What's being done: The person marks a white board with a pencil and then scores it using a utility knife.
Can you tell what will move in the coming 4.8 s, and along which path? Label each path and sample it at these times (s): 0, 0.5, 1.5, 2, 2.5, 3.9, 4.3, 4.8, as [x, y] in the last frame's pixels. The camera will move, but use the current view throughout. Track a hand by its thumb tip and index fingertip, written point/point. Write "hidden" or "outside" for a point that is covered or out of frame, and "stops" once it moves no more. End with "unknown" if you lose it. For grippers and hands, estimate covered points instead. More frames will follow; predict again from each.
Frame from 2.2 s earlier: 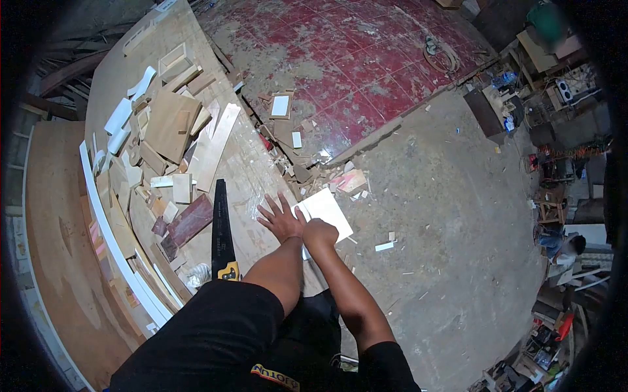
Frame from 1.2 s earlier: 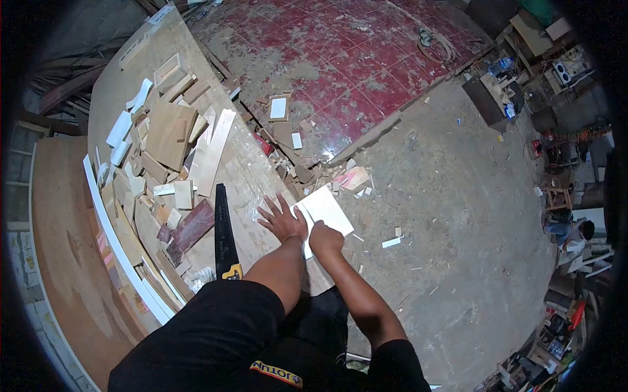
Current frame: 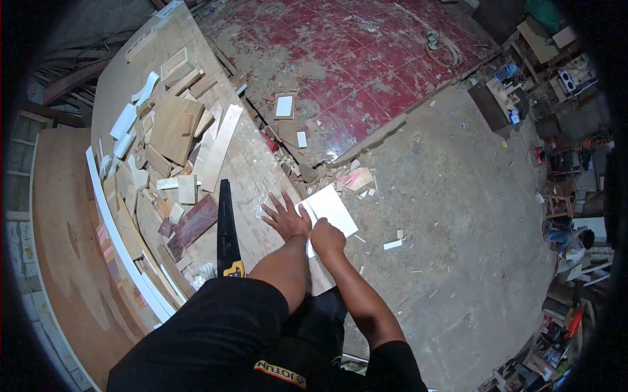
thin-bladed utility knife: [317, 218] [318, 219] [322, 230] [321, 227] [318, 221] stops

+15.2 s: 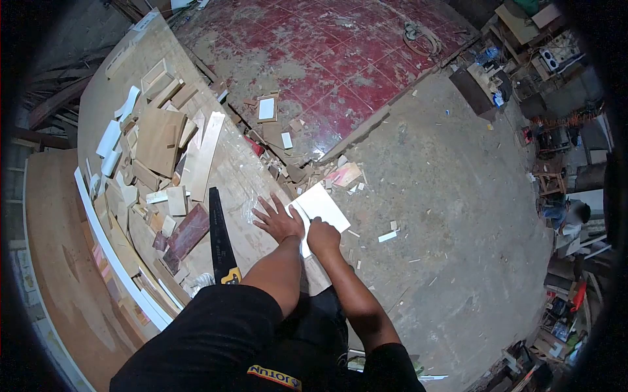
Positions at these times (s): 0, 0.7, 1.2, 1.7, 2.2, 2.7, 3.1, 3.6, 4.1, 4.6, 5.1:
thin-bladed utility knife: [309, 219] [310, 219] [311, 222] [309, 219] [311, 224] [315, 229] [317, 234] [314, 229] [314, 226] [309, 220] [309, 218]
right hand: [313, 227]/[318, 226] [316, 231]/[319, 231] [316, 234]/[320, 235] [313, 229]/[317, 229] [313, 235]/[320, 236] [320, 240]/[324, 240] [322, 245]/[326, 245] [317, 238]/[323, 239] [317, 237]/[322, 237] [313, 233]/[316, 233] [315, 229]/[318, 230]

